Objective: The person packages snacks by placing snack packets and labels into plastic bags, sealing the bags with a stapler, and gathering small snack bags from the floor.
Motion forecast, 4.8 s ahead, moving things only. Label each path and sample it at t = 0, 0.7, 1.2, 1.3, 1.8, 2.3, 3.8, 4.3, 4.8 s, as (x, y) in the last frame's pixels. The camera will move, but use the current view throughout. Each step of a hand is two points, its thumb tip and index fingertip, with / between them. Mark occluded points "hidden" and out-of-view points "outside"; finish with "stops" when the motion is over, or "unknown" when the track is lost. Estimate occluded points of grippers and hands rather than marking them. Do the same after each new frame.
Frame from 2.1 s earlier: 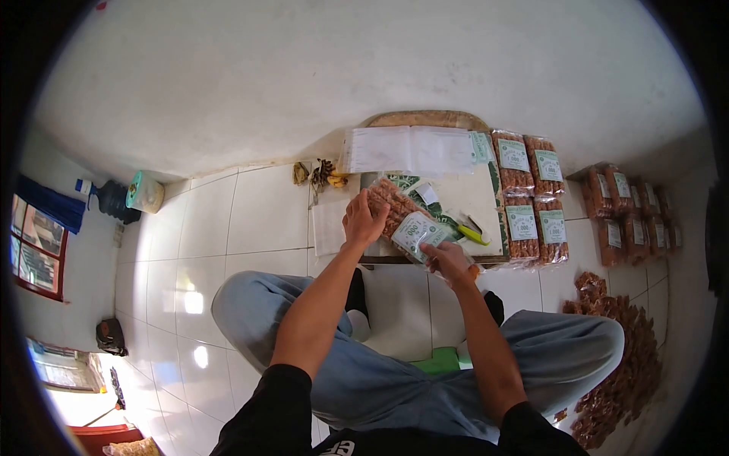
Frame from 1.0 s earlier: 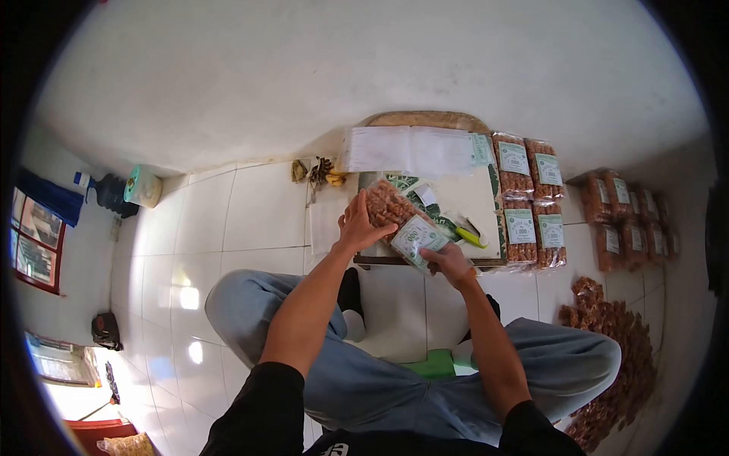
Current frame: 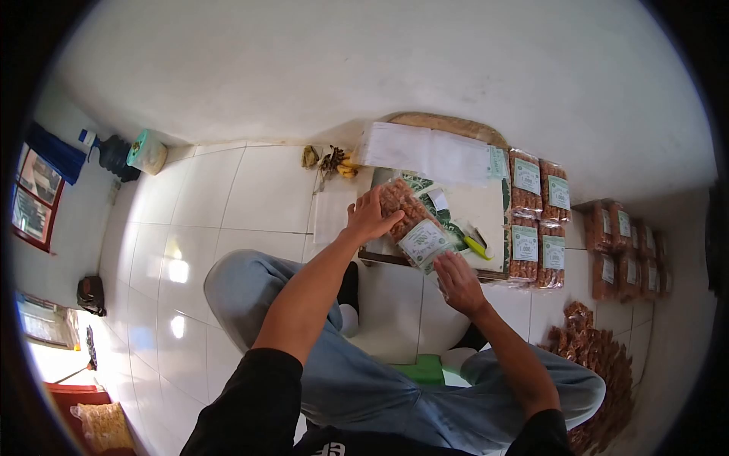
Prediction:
green and white paper label: (425, 244) (421, 241) (416, 238) (417, 237) (419, 236) stops
right hand: (442, 281)/(436, 261) (436, 276)/(426, 250) (426, 266)/(412, 242) (426, 262)/(415, 237) (435, 263)/(423, 240) (431, 259)/(420, 237) (425, 256)/(421, 235) (425, 256)/(423, 235) (434, 265)/(424, 244)

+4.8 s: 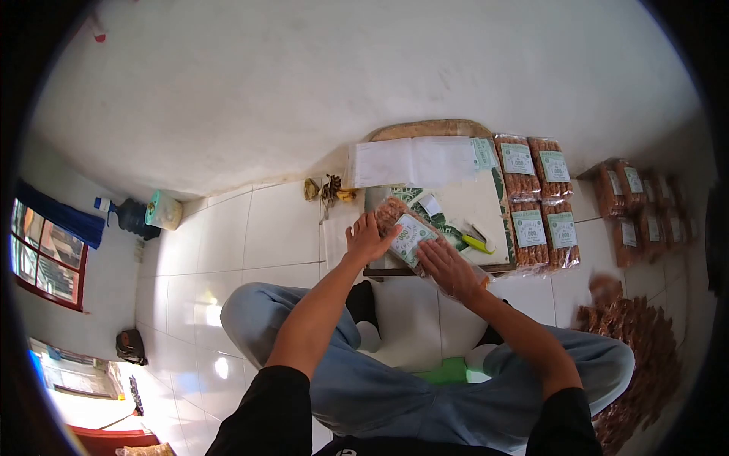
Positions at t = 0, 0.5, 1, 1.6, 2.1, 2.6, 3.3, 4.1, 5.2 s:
left hand: (401, 229)/(368, 208) (398, 261)/(388, 201) (400, 263)/(390, 203) (403, 262)/(387, 200) (407, 253)/(385, 201) (408, 250)/(385, 201) (406, 259)/(384, 204) (402, 262)/(385, 203) (400, 262)/(386, 203)
right hand: (434, 270)/(419, 252) (424, 268)/(410, 249) (419, 266)/(409, 246) (427, 271)/(415, 251) (424, 268)/(413, 247) (435, 265)/(423, 248) (444, 266)/(425, 249) (442, 264)/(423, 248) (462, 279)/(445, 260)

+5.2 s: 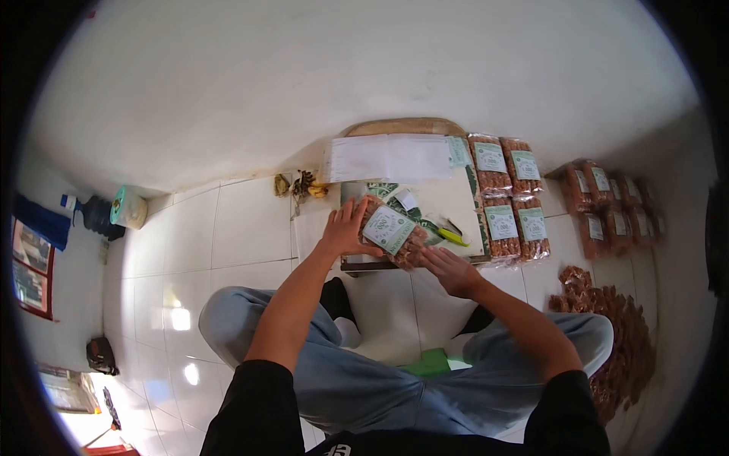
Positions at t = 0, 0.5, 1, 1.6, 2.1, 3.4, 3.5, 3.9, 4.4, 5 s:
clear plastic bag of brown snacks: (391, 231) (394, 228) (383, 226) (385, 228) (384, 227) (412, 211) (413, 217) (417, 216) stops
green and white paper label: (388, 229) (394, 227) (385, 222) (374, 216) (373, 216) (409, 224) (410, 232) stops
left hand: (378, 256)/(363, 198) (389, 263)/(402, 198) (394, 267)/(416, 211) (405, 263)/(415, 210) (403, 260)/(413, 209) (418, 236)/(386, 189) (421, 240)/(398, 194) (424, 238)/(413, 205) (424, 235)/(416, 205) (424, 228)/(413, 201)
right hand: (441, 270)/(424, 253) (470, 275)/(470, 269) (445, 260)/(432, 254) (420, 262)/(412, 257) (424, 255)/(417, 247) (427, 179)/(428, 177) (442, 187)/(439, 185) (440, 191)/(438, 193) (439, 210)/(449, 202) (414, 151)/(443, 139)

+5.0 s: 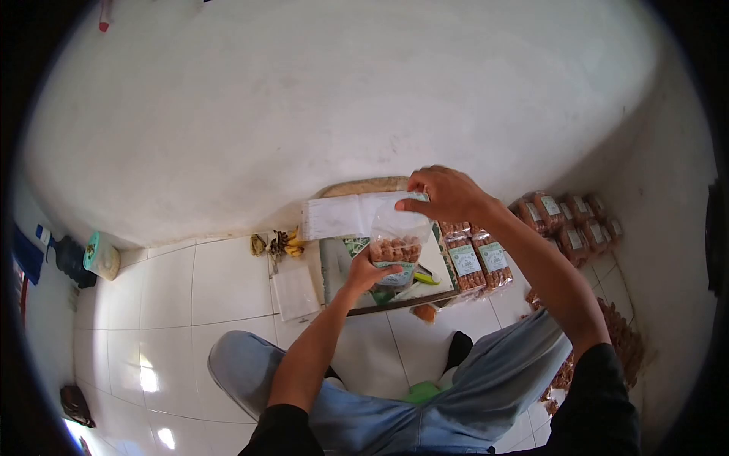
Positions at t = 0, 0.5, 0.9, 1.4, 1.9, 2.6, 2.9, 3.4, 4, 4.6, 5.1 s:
clear plastic bag of brown snacks: (395, 253) (398, 259) (392, 259) (392, 256) (401, 261) (405, 259) (403, 258) (400, 258) (404, 261) stops
left hand: (401, 269)/(388, 249) (402, 282)/(391, 260) (396, 283)/(391, 262) (401, 280)/(394, 264) (409, 261)/(391, 244) (409, 263)/(392, 244) (409, 267)/(391, 245) (406, 267)/(373, 231) (393, 268)/(391, 243) (391, 269)/(403, 247) (402, 262)/(399, 251)
right hand: (399, 202)/(416, 192) (421, 208)/(424, 217) (432, 237)/(429, 208) (411, 273)/(411, 239) (427, 230)/(420, 216) (416, 209)/(413, 194) (390, 190)/(390, 187) (386, 232)/(403, 229) (437, 226)/(438, 202) (438, 247)/(437, 237) (440, 241)/(430, 213)

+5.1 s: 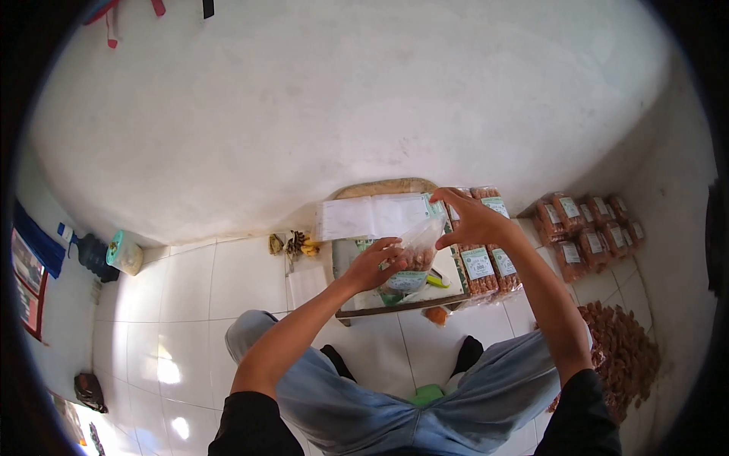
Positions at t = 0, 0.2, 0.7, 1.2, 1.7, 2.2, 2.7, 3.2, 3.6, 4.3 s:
left hand: (405, 265)/(403, 254) (406, 266)/(405, 252) (417, 271)/(414, 248) (417, 265)/(415, 247) (422, 266)/(422, 246) (422, 255)/(421, 249) (415, 251)/(411, 234) (410, 246)/(410, 242) (407, 244)/(409, 241) (411, 239)/(410, 239)
right hand: (439, 245)/(431, 216) (441, 252)/(432, 228) (427, 221)/(435, 207) (431, 230)/(430, 224) (442, 244)/(441, 238) (438, 232)/(433, 219) (440, 235)/(433, 227) (430, 256)/(427, 240) (433, 239)/(429, 233) (436, 241)/(432, 235)

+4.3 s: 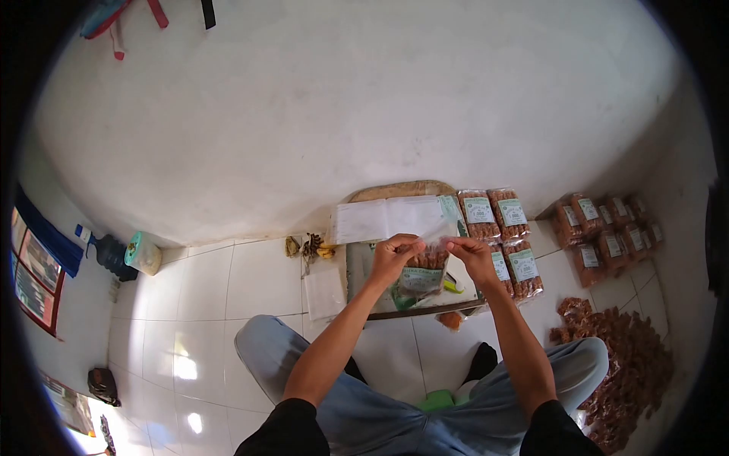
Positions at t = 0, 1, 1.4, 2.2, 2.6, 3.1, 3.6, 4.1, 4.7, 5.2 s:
left hand: (422, 245)/(421, 244) (420, 253)/(420, 251) (420, 254)/(421, 251) (423, 257)/(422, 254) stops
right hand: (448, 247)/(444, 241) (448, 241)/(439, 243) (442, 247)/(436, 240) (450, 245)/(439, 246) (449, 236)/(441, 233) (447, 211)/(434, 225) (445, 237)/(441, 247) (440, 224)/(440, 220) (429, 230)/(430, 226) (438, 238)/(444, 234)

